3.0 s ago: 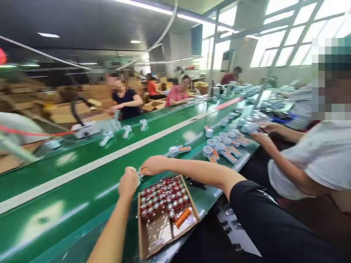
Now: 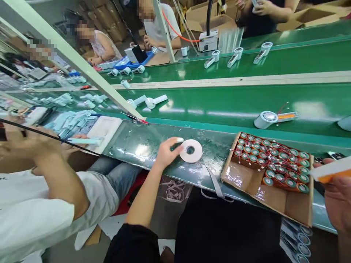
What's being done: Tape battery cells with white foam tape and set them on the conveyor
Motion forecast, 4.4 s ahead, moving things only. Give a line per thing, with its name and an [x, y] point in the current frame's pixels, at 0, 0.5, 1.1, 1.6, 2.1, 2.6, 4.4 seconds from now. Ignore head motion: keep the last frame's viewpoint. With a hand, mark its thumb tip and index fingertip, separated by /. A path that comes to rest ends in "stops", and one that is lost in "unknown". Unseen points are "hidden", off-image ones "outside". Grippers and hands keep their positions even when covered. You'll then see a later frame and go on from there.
white foam tape roll: [190, 150] [197, 141] [197, 141] [197, 141] [197, 141] [197, 141] [200, 136]
orange battery cell: hidden [308, 153] [319, 151] [306, 158] [326, 160] [303, 95] [304, 99]
light blue fan housing: [156, 101] [192, 99] [237, 97] [242, 97] [245, 99] [243, 102] [292, 96]

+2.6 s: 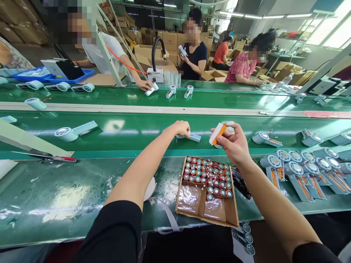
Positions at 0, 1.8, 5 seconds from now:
white foam tape roll: [149, 188] [152, 175] [138, 187]
light blue fan housing: [188, 136] [215, 135] [215, 135]
light blue fan housing: [75, 131] [75, 131] [176, 138]
left hand: [190, 138]/[187, 135] [159, 199]/[152, 188] [173, 142]/[176, 144]
right hand: [217, 138]/[223, 127] outside [229, 191]/[234, 181]

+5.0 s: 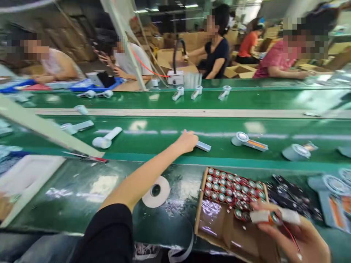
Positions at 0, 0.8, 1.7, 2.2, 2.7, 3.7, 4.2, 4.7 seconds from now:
white foam tape roll: [156, 191] [156, 191] [176, 203] [189, 182] [205, 204] [219, 221] [231, 223] [158, 198]
orange battery cell: [269, 217] [205, 146] hidden hidden hidden hidden hidden hidden
orange battery cell: hidden hidden hidden [245, 213] [249, 216] [282, 238] [290, 222] [281, 213]
light blue fan housing: [196, 144] [200, 145] [248, 134] stops
left hand: [192, 146]/[195, 148] [205, 140]/[203, 141] [184, 226]/[176, 207] [188, 199]/[191, 188] [203, 220]/[207, 210] [200, 226]/[214, 232] [232, 248]/[237, 240] [149, 191]/[149, 183]
right hand: [267, 221]/[275, 210] [205, 151]/[203, 146] unknown

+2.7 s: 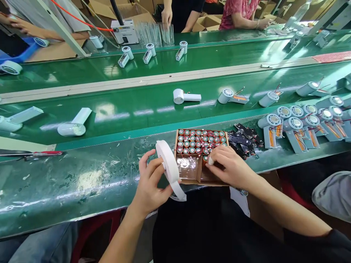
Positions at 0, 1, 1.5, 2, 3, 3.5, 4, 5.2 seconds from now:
white foam tape roll: [167, 162] [182, 171] [191, 169] [130, 174] [130, 174] [130, 174] [130, 174] hidden
orange battery cell: [207, 160] [223, 164] [228, 152] [228, 150] [218, 148] [199, 107] [180, 102] [174, 107]
light blue fan housing: [75, 124] [75, 124] [75, 124] [75, 124] [156, 104] [161, 110] [162, 109] [168, 104]
left hand: [171, 175]/[172, 166] [170, 180]/[181, 180] [195, 185]/[197, 178] [118, 170]/[117, 165] [159, 117]/[159, 114] [161, 115]/[163, 114] [165, 114]/[166, 114] [168, 103]/[169, 104]
right hand: [206, 164]/[208, 166] [221, 170]/[217, 158] [226, 153]/[225, 139] [228, 151]/[236, 136] [218, 151]/[222, 138] [202, 117]/[203, 100] [179, 105]/[179, 98] [174, 113]/[172, 110]

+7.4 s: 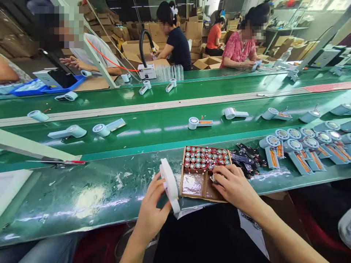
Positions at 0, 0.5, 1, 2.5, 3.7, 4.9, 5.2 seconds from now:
white foam tape roll: [169, 179] [190, 185] [199, 186] [147, 190] [147, 190] [168, 169] [171, 173]
orange battery cell: [214, 179] [219, 183] [227, 170] [221, 168] hidden [221, 120] [221, 120]
light blue fan housing: [108, 128] [108, 128] [108, 128] [171, 135] [177, 133] [215, 121] [215, 121]
left hand: [171, 195]/[172, 185] [177, 196]/[188, 195] [194, 199]/[200, 194] [169, 139]/[173, 138] [179, 127]/[178, 124] [170, 194]/[172, 169] [176, 189]/[179, 174]
right hand: [215, 183]/[214, 182] [213, 191]/[217, 166] [218, 176]/[220, 160] [220, 165]/[221, 155] [182, 139]/[184, 134] [218, 234]/[222, 218] [226, 180]/[227, 175]

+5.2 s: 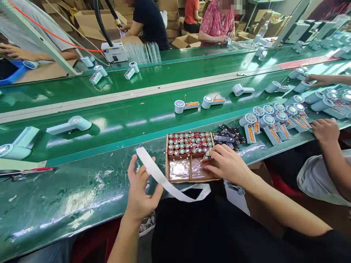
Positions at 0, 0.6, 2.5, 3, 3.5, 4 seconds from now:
white foam tape roll: [150, 166] [176, 173] [129, 181] stops
orange battery cell: [207, 157] [201, 170] hidden [210, 144] [164, 114] hidden
light blue fan housing: [70, 126] [70, 126] [147, 126] [147, 119] [151, 122] [153, 115]
left hand: [159, 180]/[159, 165] [164, 187]/[176, 183] [146, 126]/[144, 121] [153, 124]/[153, 123] [154, 116]/[156, 119] [158, 113]/[160, 115]
right hand: [208, 163]/[209, 158] [201, 169]/[191, 160] unknown

